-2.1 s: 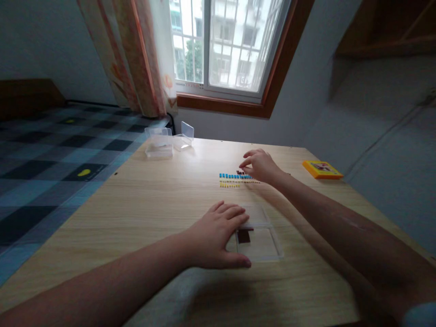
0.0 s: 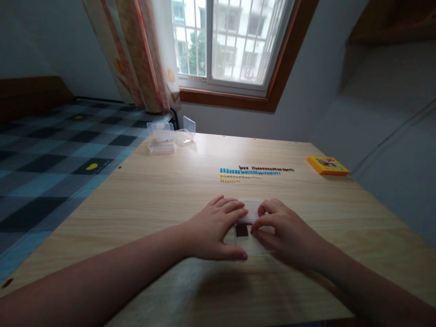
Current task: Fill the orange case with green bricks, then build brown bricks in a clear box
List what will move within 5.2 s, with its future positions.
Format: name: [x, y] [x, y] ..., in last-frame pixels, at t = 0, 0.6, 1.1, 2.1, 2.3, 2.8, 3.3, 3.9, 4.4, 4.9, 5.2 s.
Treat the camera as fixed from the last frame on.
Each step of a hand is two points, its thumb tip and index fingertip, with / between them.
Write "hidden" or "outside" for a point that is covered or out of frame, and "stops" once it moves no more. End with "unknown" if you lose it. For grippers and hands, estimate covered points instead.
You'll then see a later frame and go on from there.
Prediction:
thin brown brick: [240, 167] [240, 167] [240, 167] [240, 167] [240, 167] [240, 167] [236, 166] [233, 162] [260, 234] [256, 234] [254, 233]
right hand: [256, 229]/[253, 235] [258, 231]/[254, 239] [258, 230]/[253, 237] [261, 230]/[256, 237] [262, 224]/[256, 229] [244, 163]/[243, 166] [239, 164]/[238, 166] [235, 161]/[236, 163] [263, 233]/[263, 237] [263, 232]/[261, 238] [262, 237]/[259, 243]

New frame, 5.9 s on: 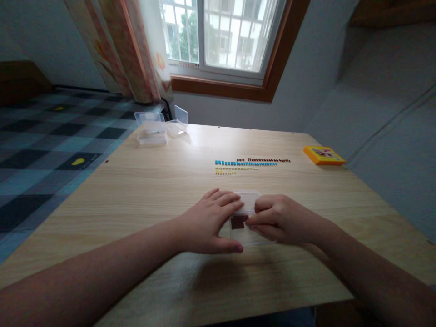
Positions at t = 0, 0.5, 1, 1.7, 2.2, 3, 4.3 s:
small brown brick: [238, 160] [238, 160] [238, 160] [238, 160] [238, 160] [238, 159] [253, 227]
right hand: [254, 226]/[252, 232] [254, 228]/[250, 233] [259, 218]/[256, 224] [256, 221]/[257, 228] [257, 222]/[261, 230] [241, 157]/[239, 159] [258, 227]/[256, 234]

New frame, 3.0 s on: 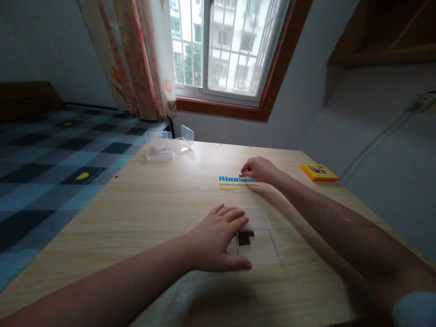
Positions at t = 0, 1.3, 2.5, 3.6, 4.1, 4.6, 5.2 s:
small brown brick: [241, 174] [260, 243] [253, 239] stops
right hand: [244, 173]/[242, 174] [265, 242]/[263, 250] [261, 243]/[261, 251] [261, 243]/[254, 246] [268, 207]/[262, 208] [248, 173]/[246, 174] [242, 173]/[242, 174]

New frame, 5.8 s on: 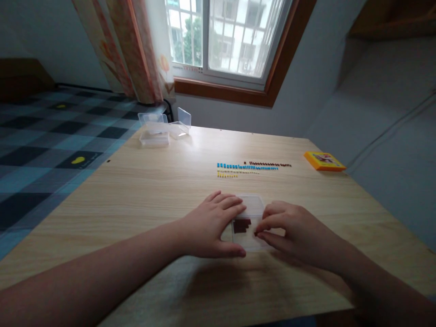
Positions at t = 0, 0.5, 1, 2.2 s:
small brown brick: [255, 234] [253, 234] [249, 229] [248, 229]

